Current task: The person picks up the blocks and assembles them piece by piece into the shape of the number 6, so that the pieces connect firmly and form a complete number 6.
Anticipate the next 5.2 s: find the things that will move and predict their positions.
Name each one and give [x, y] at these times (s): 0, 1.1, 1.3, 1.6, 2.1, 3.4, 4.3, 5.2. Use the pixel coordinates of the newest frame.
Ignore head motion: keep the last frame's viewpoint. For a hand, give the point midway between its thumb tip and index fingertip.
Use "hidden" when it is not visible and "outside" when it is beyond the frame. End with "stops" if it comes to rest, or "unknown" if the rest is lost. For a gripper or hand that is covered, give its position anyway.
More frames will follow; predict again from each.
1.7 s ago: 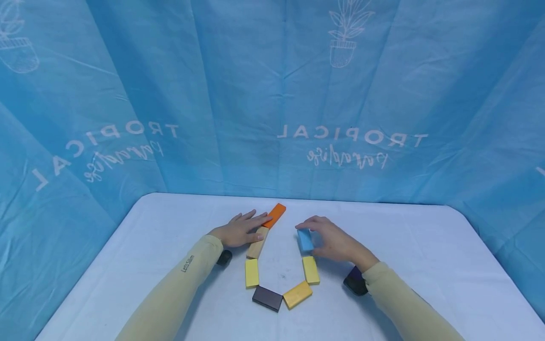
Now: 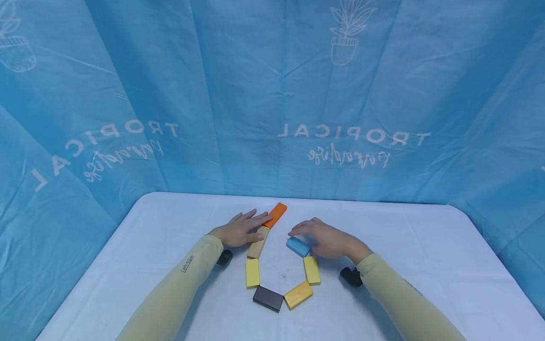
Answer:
right hand: [294, 240] [290, 243] [290, 243] [290, 243] [290, 244] [328, 235] [351, 249] [353, 268]

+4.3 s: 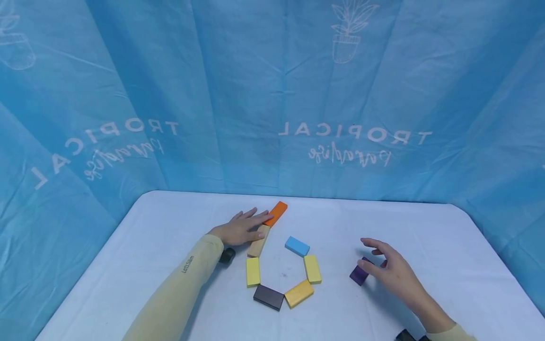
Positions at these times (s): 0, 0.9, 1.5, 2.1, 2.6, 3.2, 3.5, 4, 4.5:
purple block: [360, 273] [362, 270] [362, 269] [357, 261] [343, 254] [317, 250] [309, 249] [295, 250] [284, 252]
right hand: [352, 249] [353, 267] [353, 267] [348, 259] [334, 253] [310, 248] [302, 248] [287, 249] [277, 251]

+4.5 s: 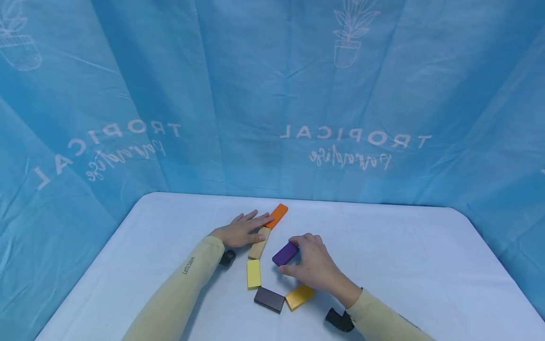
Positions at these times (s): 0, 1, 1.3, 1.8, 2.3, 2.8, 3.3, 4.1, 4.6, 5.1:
purple block: [285, 254] [275, 255] [273, 255] stops
right hand: [278, 253] [268, 255] [266, 255] [265, 257] [265, 258] [267, 255] [270, 251] [290, 246] stops

